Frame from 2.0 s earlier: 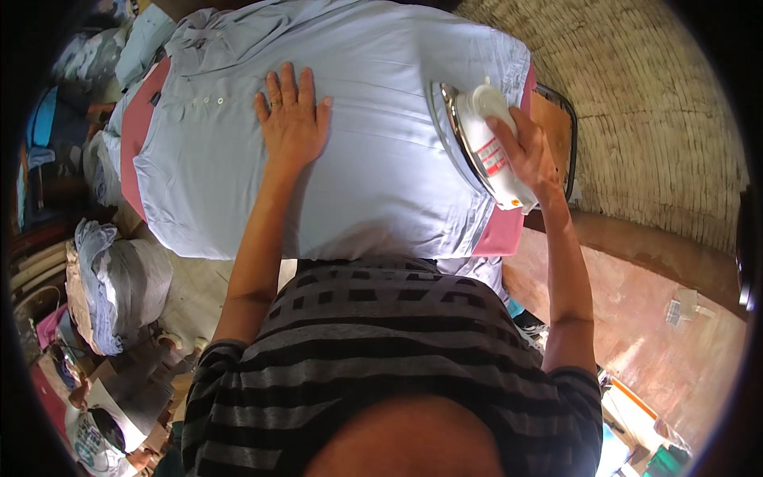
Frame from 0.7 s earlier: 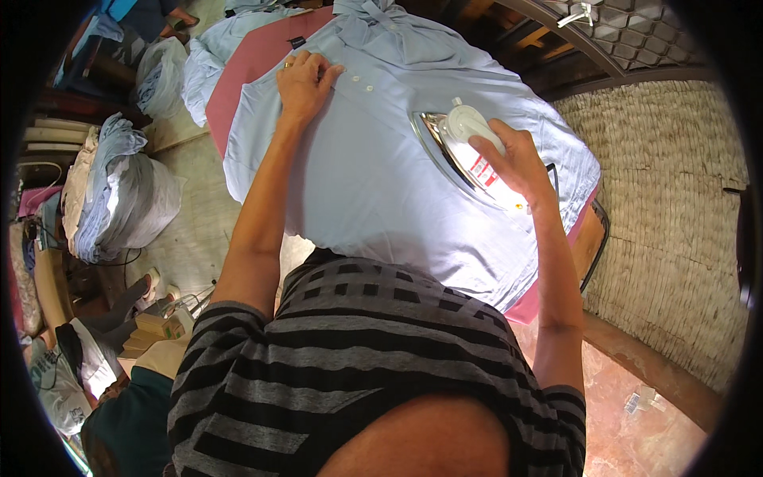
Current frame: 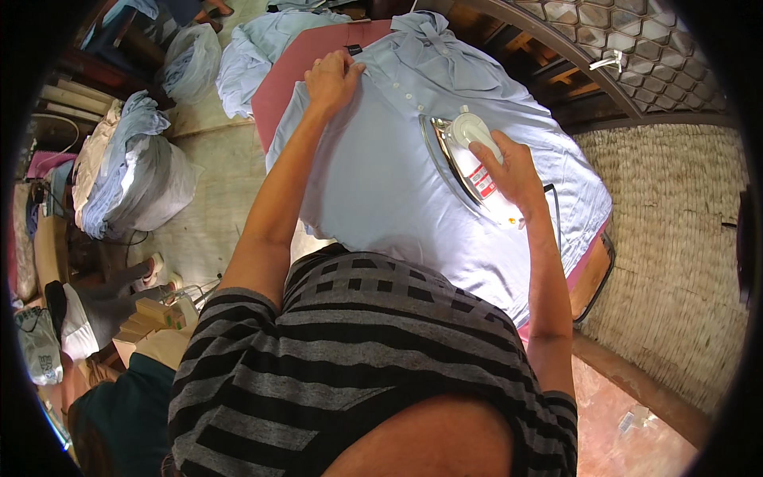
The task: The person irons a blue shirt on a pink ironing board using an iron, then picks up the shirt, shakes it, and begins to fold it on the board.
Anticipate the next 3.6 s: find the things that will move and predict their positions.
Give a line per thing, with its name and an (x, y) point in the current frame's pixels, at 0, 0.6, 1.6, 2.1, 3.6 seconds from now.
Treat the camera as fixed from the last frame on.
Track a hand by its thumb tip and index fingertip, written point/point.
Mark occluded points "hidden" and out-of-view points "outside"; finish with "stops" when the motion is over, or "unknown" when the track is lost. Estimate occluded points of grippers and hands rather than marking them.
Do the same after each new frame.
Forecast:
white clothes iron: (475, 165) (469, 181) (484, 189) (493, 187) (402, 177)
light blue buttoned shirt: (417, 179) (430, 178) (435, 184) (440, 188) (426, 161)
left hand: (363, 68)/(350, 65) (370, 64)/(362, 55) (401, 137)/(411, 125) (417, 152)/(424, 140) (307, 89)/(291, 93)
right hand: (472, 147)/(481, 152) (471, 162)/(481, 180) (496, 180)/(503, 194) (506, 178)/(512, 188) (407, 186)/(421, 178)

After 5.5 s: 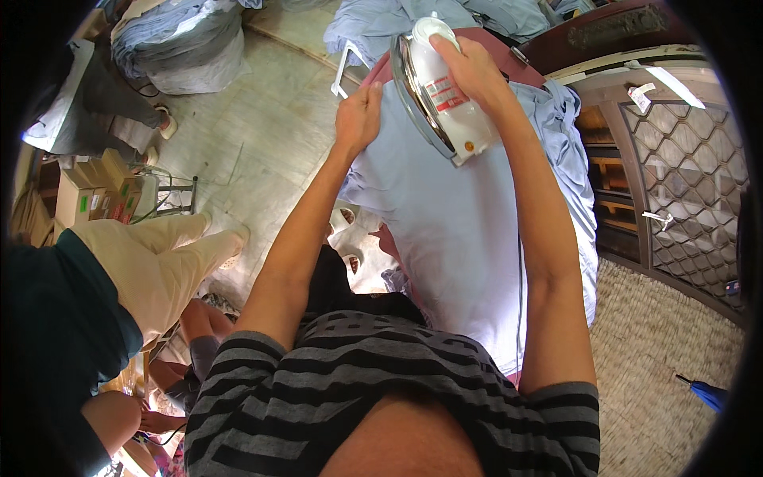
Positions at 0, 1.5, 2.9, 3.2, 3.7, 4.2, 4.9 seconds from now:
white clothes iron: (439, 93) (467, 166) (533, 388) (538, 380) (546, 388) stops
light blue buttoned shirt: (471, 203) (510, 184) (533, 265) (533, 265) (528, 276) (526, 290) (519, 248)
left hand: (377, 84)/(374, 103) (391, 67)/(401, 68) (544, 311)/(549, 320) (548, 315)/(548, 331) (548, 324)/(550, 325) (550, 342)/(550, 342) (544, 340)/(560, 341)
right hand: (434, 40)/(442, 64) (470, 144)/(475, 157) (562, 383)/(546, 389) (565, 375)/(549, 379) (523, 358)/(531, 363) (508, 365)/(508, 369) (511, 367)/(515, 369)

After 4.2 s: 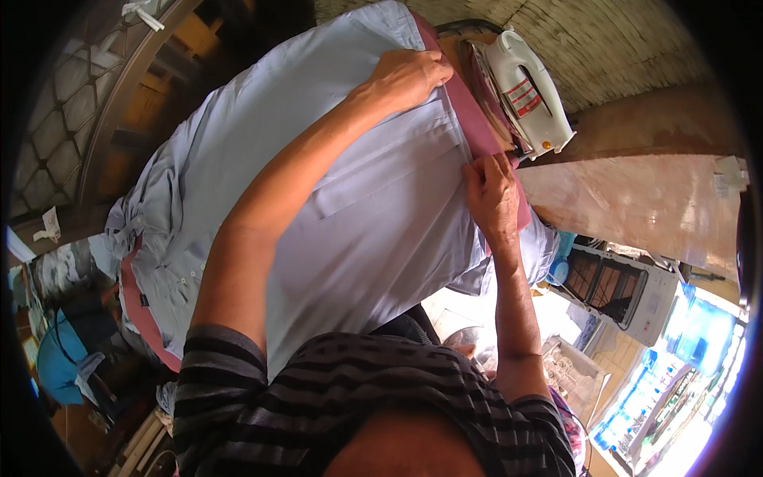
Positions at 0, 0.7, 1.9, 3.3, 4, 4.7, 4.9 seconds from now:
light blue buttoned shirt: (328, 191) (280, 219) (292, 212) (303, 202) (304, 206) (300, 203) (320, 194)
left hand: (437, 80)/(438, 79) (429, 101)/(429, 71) (152, 171)/(142, 165) (135, 213)/(126, 203) (166, 304)/(159, 311) (126, 255)/(120, 257) (135, 210)/(127, 209)
right hand: (468, 170)/(477, 169) (475, 157)/(482, 149) (491, 153)/(497, 135) (493, 153)/(495, 136) (491, 144)/(495, 128) (481, 147)/(481, 129) (494, 155)/(500, 139)

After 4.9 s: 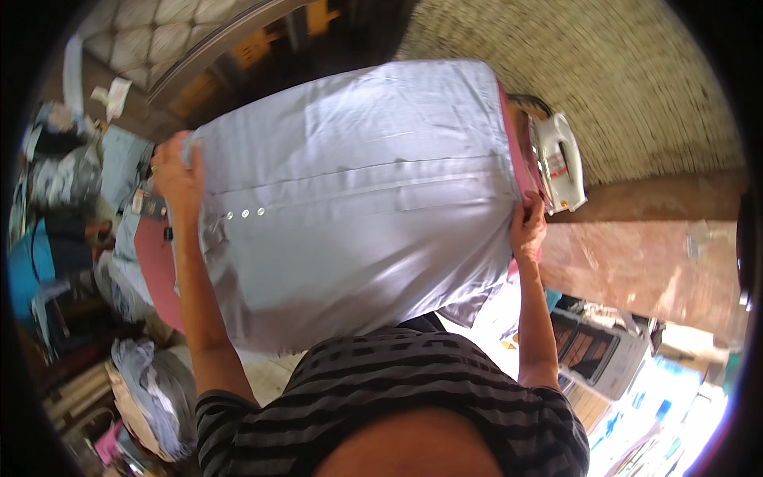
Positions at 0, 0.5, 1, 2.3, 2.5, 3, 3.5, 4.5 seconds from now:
white clothes iron: (557, 163) (557, 163) (557, 163) (497, 169) (479, 170) (442, 170) (435, 165) (383, 171)
light blue buttoned shirt: (358, 200) (352, 195) (335, 185) (353, 212) (353, 212) (353, 212) (353, 212) (332, 207)
left hand: (198, 138)/(190, 133) (471, 116)/(481, 117) (483, 136)/(490, 118) (378, 181)/(369, 149) (361, 180)/(354, 149) (347, 178)/(346, 151) (224, 185)/(216, 187) (185, 206)/(183, 207)
right hand: (520, 204)/(528, 193) (504, 208)/(513, 197) (503, 210)/(505, 196) (506, 178)/(508, 150) (493, 183)/(497, 153) (453, 183)/(457, 151) (441, 176)/(447, 145) (378, 182)/(387, 148)

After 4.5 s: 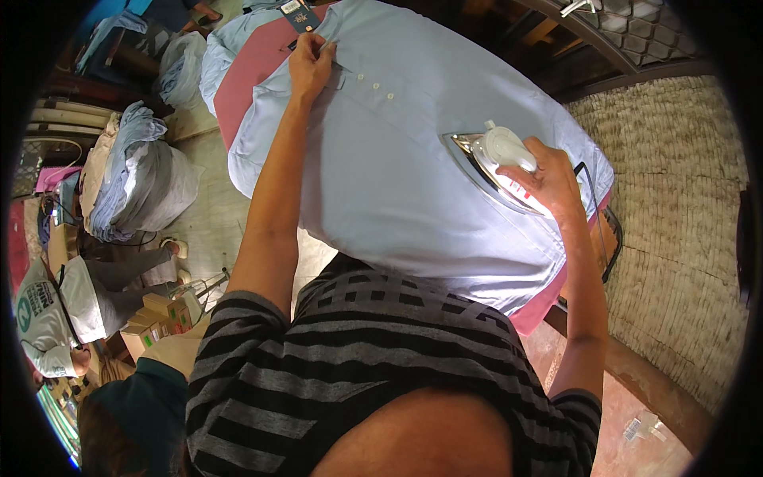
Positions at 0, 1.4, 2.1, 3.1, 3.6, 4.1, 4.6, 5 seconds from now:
white clothes iron: (501, 167) (408, 66) (392, 61) (393, 58) (446, 128) (406, 149) (393, 151) (365, 143)
light blue buttoned shirt: (415, 161) (418, 154) (406, 161) (409, 169) (413, 163) (395, 165) (393, 153) (389, 141)
left hand: (331, 45)/(328, 45) (334, 57)/(345, 51) (324, 55)/(333, 42) (317, 74)/(306, 75) (318, 70)/(305, 70) (317, 64)/(314, 61) (324, 69)/(327, 64) (322, 70)/(326, 66)
right hand: (497, 169)/(520, 155) (404, 65)/(427, 47) (386, 59)/(409, 39) (368, 48)/(390, 33) (433, 105)/(460, 100) (388, 130)/(418, 134) (386, 128)/(410, 138) (353, 124)/(376, 135)

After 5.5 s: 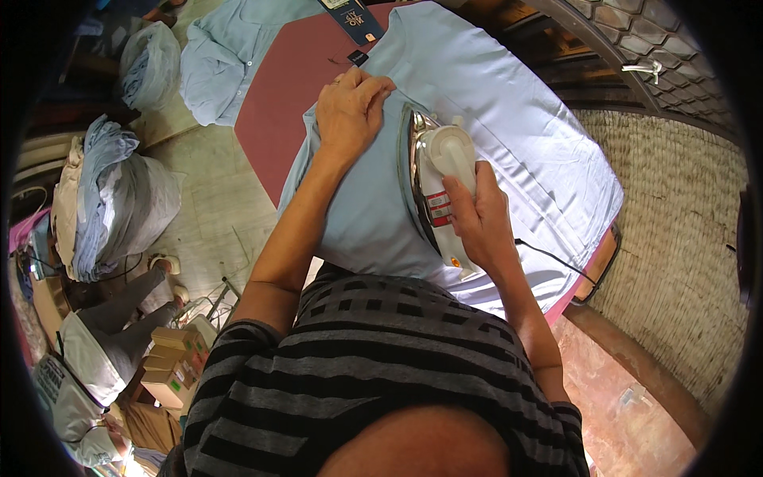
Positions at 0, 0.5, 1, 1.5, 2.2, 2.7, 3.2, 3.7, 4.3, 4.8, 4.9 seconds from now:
white clothes iron: (444, 186) (464, 212) (494, 226) (498, 216) (523, 140) (496, 84) (509, 145) (392, 191) (333, 149) (345, 193) (317, 180)
light blue buttoned shirt: (444, 167) (447, 172) (448, 179) (448, 179) (448, 179) (442, 178) (441, 188) (443, 186) (429, 195) (443, 206) (436, 204)
left hand: (385, 92)/(390, 90) (384, 92)/(385, 88) (428, 110)/(433, 84) (427, 123)/(432, 88) (399, 125)/(397, 85) (313, 124)/(296, 110) (309, 120)/(293, 107) (295, 105)/(285, 93) (287, 188)/(271, 184) (280, 190)/(273, 188) (278, 189)/(274, 185)
right hand: (448, 180)/(460, 188) (467, 203)/(477, 208) (505, 210)/(510, 214) (509, 198)/(520, 206) (528, 117)/(536, 117) (488, 57)/(492, 52) (503, 120)/(519, 114) (376, 182)/(404, 163) (292, 135)/(322, 105) (297, 184)/(322, 148) (264, 174)/(293, 136)

